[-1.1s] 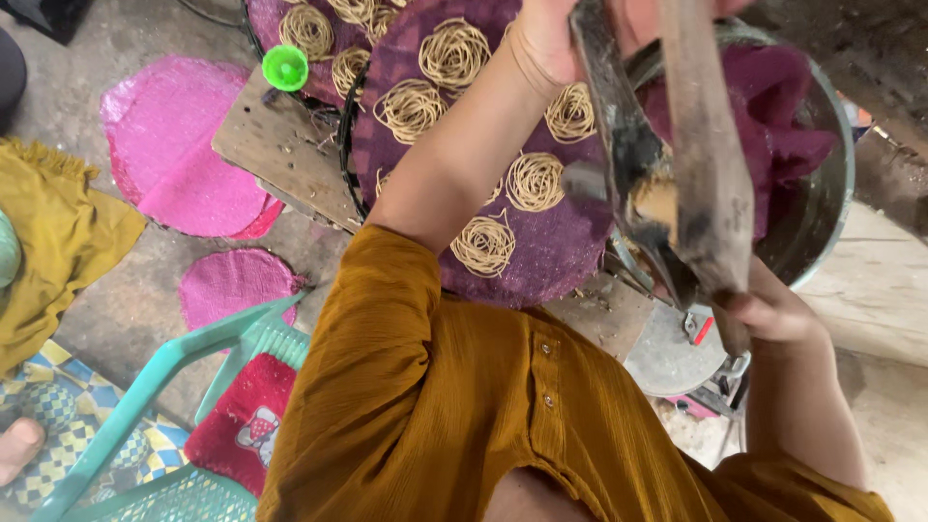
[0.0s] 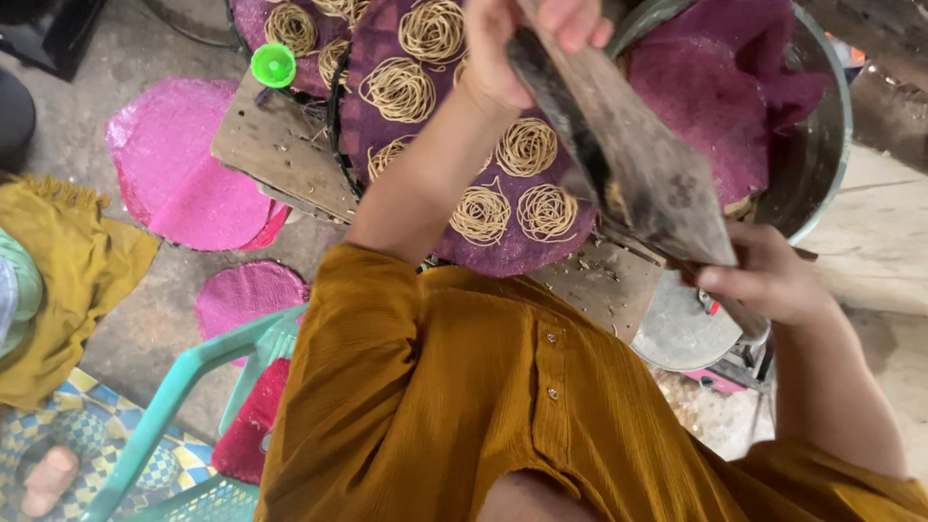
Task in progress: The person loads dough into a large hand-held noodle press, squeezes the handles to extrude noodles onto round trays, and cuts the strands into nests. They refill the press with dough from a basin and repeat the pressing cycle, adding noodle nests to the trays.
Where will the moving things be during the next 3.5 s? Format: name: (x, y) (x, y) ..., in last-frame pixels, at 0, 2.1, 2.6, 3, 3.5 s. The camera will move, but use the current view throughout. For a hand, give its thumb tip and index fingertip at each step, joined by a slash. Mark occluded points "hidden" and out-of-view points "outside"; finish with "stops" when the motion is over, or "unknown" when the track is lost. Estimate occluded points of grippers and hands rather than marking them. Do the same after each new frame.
dark wooden press half with metal barrel: (592, 174) (596, 130) (599, 149) (605, 137) (740, 135)
wooden press half with white plunger: (655, 177) (639, 114) (638, 145) (645, 134) (785, 116)
left hand: outside/(540, 10) outside outside/(583, 2) (587, 103)/(576, 137) (491, 52)/outside
right hand: (701, 287)/(679, 257) (681, 193)/(684, 201) (675, 220)/(671, 222) (677, 209)/(660, 205) (747, 206)/(729, 207)

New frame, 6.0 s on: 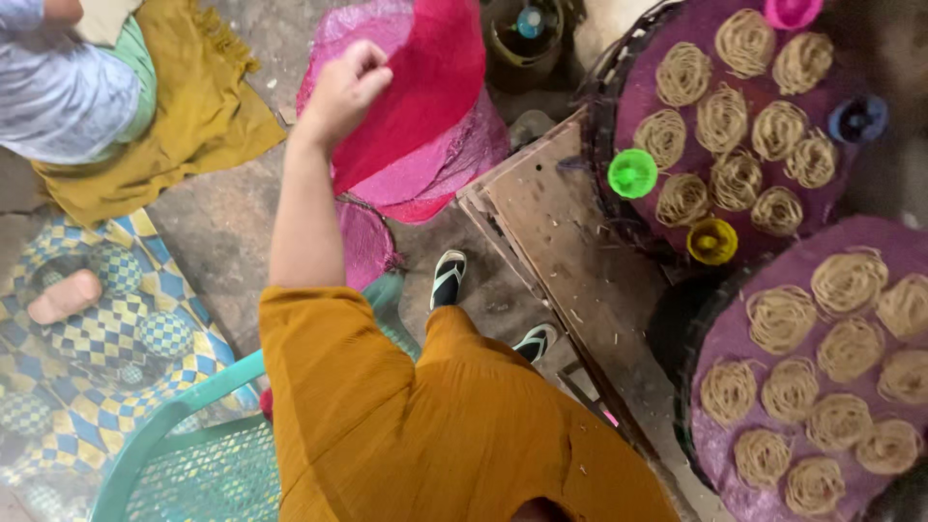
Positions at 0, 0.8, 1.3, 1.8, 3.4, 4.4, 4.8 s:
dark wooden press half with metal barrel: hidden hidden hidden (902, 467) (853, 471) (776, 439) (782, 446)
wooden press half with white plunger: hidden hidden (926, 487) (926, 487) (860, 434) (785, 398) (789, 416)
round red mesh cloth: (418, 87) (832, 343) (789, 328) (779, 334) (830, 394) stops
left hand: (390, 71)/(386, 67) (846, 442)/(851, 411) (673, 246)/(672, 209) (661, 246)/(666, 196) outside (889, 270)/(868, 320) (916, 295)/(898, 366)
right hand: (877, 469)/(918, 474) outside (831, 398)/(883, 374) (818, 433)/(861, 400) outside outside outside

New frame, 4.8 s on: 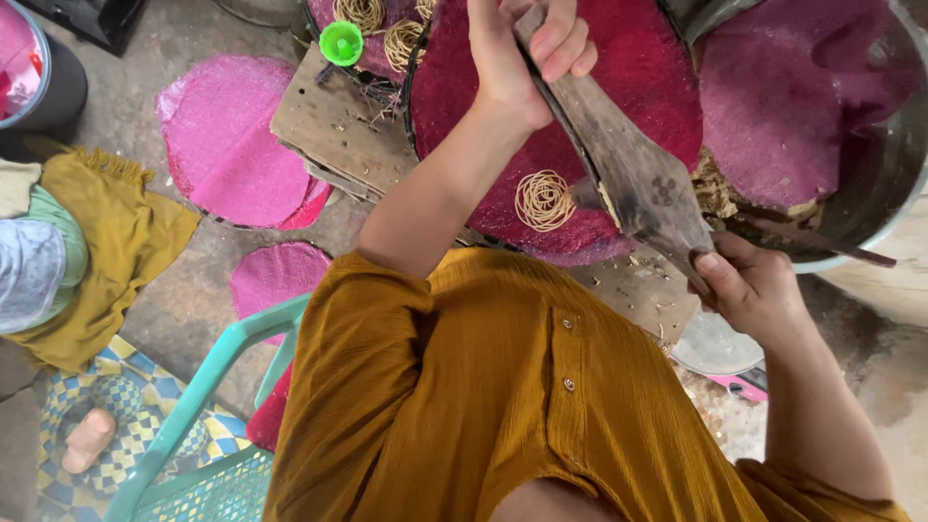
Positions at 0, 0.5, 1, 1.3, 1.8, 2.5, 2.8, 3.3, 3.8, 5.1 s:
dark wooden press half with metal barrel: (597, 188) (581, 175) (602, 161) (632, 127) (792, 218) (771, 143) (777, 89) (724, 128) (728, 134) (729, 185)
wooden press half with white plunger: (645, 181) (625, 177) (645, 165) (676, 124) (874, 154) (811, 211) (739, 181) (629, 209) (630, 209) (694, 229)
long wooden-handled spatula: (812, 239) (812, 239) (812, 239) (812, 239) (814, 252) (817, 266) (818, 272) (750, 230) (708, 230) outside
left hand: outside/(532, 27) (577, 152)/(595, 160) (534, 197)/(534, 164) (585, 155)/(615, 77) (807, 237)/(805, 212) (846, 199)/(890, 159) (815, 143)/(846, 104) (707, 112)/(710, 108) (700, 119)/(703, 124) (744, 180)/(732, 163)
right hand: (702, 255)/(691, 264) (680, 249)/(671, 258) (703, 242)/(686, 246) (730, 213)/(692, 218) (870, 204)/(895, 193) outside (744, 237)/(755, 239) (739, 231)/(742, 233) (695, 238)/(677, 230) outside

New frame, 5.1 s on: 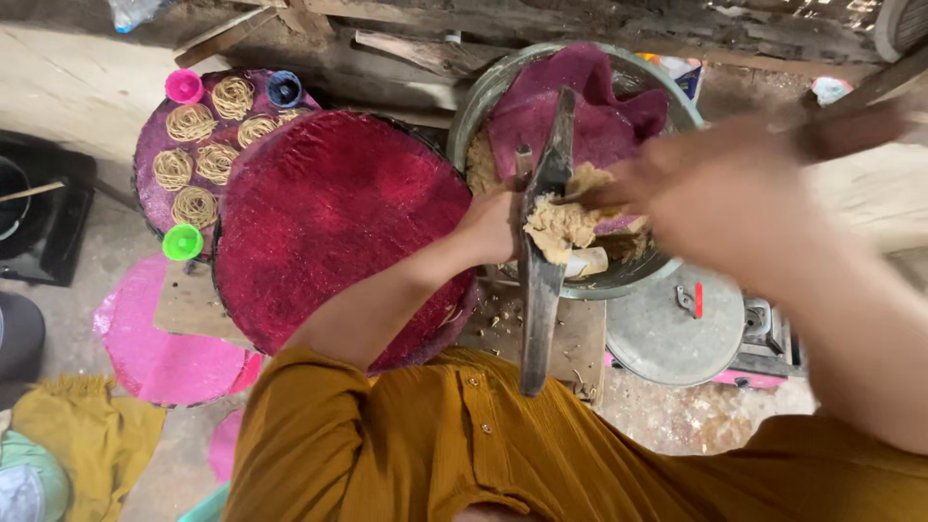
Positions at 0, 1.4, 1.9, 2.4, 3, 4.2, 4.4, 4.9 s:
dark wooden press half with metal barrel: (548, 232) (443, 204) (453, 217) (492, 228) (545, 231) (545, 185) (545, 195) (525, 176)
wooden press half with white plunger: (568, 265) (501, 276) (504, 273) (526, 277) (558, 285) (564, 247) (526, 256) (544, 245)
long wooden-handled spatula: (725, 162) (648, 262) (629, 292) (723, 269) (695, 174) (723, 144) (711, 164) (731, 177)
left hand: (546, 229)/(538, 215) (458, 217)/(475, 198) (473, 250)/(480, 211) (505, 240)/(503, 200) (542, 230)/(539, 209) (527, 190)/(528, 179) (536, 195)/(531, 186) (517, 175)/(516, 164)
right hand: (619, 192)/(619, 172) (639, 269)/(653, 276) (604, 295)/(619, 301) (734, 287)/(721, 280) (601, 188)/(583, 169) (696, 142)/(731, 135) (652, 177)/(652, 178) (723, 176)/(739, 166)

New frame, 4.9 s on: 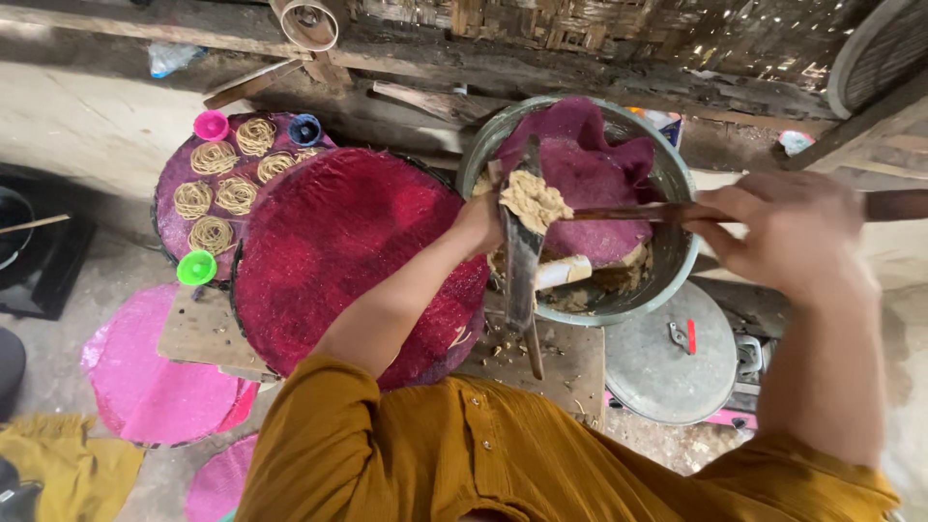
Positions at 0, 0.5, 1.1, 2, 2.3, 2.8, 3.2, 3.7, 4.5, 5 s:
dark wooden press half with metal barrel: (523, 215) (543, 239) (552, 236) (562, 203) (549, 199) (536, 190) (473, 157) (437, 134) (509, 202) (246, 191)
wooden press half with white plunger: (542, 278) (557, 293) (528, 288) (544, 258) (567, 273) (549, 264) (533, 257) (524, 228) (546, 168) (423, 254)
long wooden-handled spatula: (710, 212) (666, 207) (669, 209) (655, 261) (648, 235) (648, 242) (669, 237) (626, 262) (646, 268) (660, 272)
left hand: (516, 214)/(516, 203) (526, 231)/(526, 223) (534, 227)/(532, 220) (555, 208)/(547, 194) (546, 213)/(536, 202) (542, 209)/(535, 195) (509, 196)/(527, 174) (474, 163)/(486, 138) (497, 173)/(500, 155) (326, 225)/(321, 187)
right hand: (703, 210)/(716, 202) (620, 213)/(616, 211) (620, 224)/(618, 225) (633, 248)/(651, 245) (638, 246)/(651, 242) (636, 253)/(646, 253) (658, 252)/(667, 243) (620, 275)/(630, 264) (582, 269)/(586, 265) (577, 278)/(493, 262)

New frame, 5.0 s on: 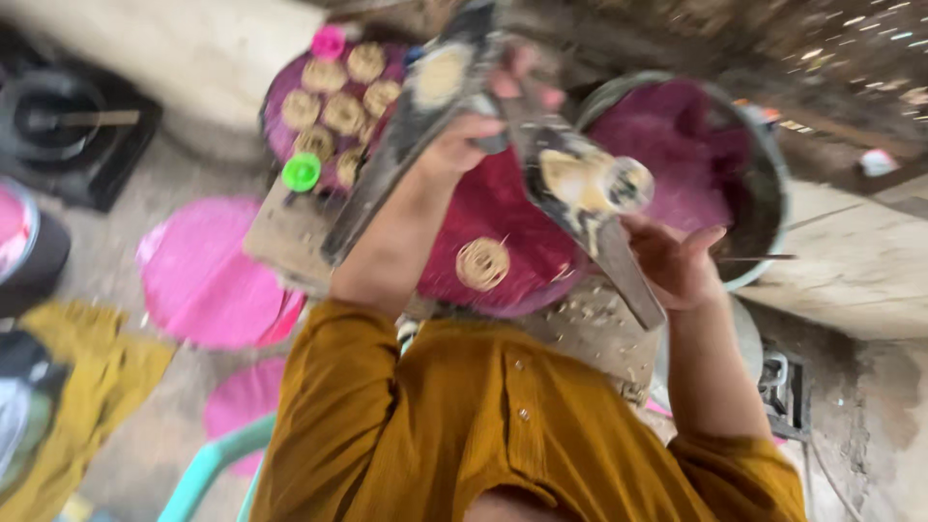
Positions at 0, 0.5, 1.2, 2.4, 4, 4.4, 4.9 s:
dark wooden press half with metal barrel: (438, 84) (423, 215) (492, 205) (416, 223) (396, 189) (381, 187) (359, 186)
wooden press half with white plunger: (568, 180) (573, 169) (545, 186) (471, 211) (433, 166) (419, 158) (402, 167)
left hand: (496, 132)/(508, 93) (454, 243)/(455, 183) (501, 236)/(505, 192) (256, 110)/(325, 111) (240, 74)/(290, 78) (201, 65)/(259, 62) (173, 71)/(229, 66)
right hand: (709, 227)/(612, 207) (563, 239)/(588, 146) (580, 291)/(541, 247) (557, 278)/(550, 280) (496, 204)/(494, 225) (495, 209)/(499, 213) (475, 213)/(474, 196)

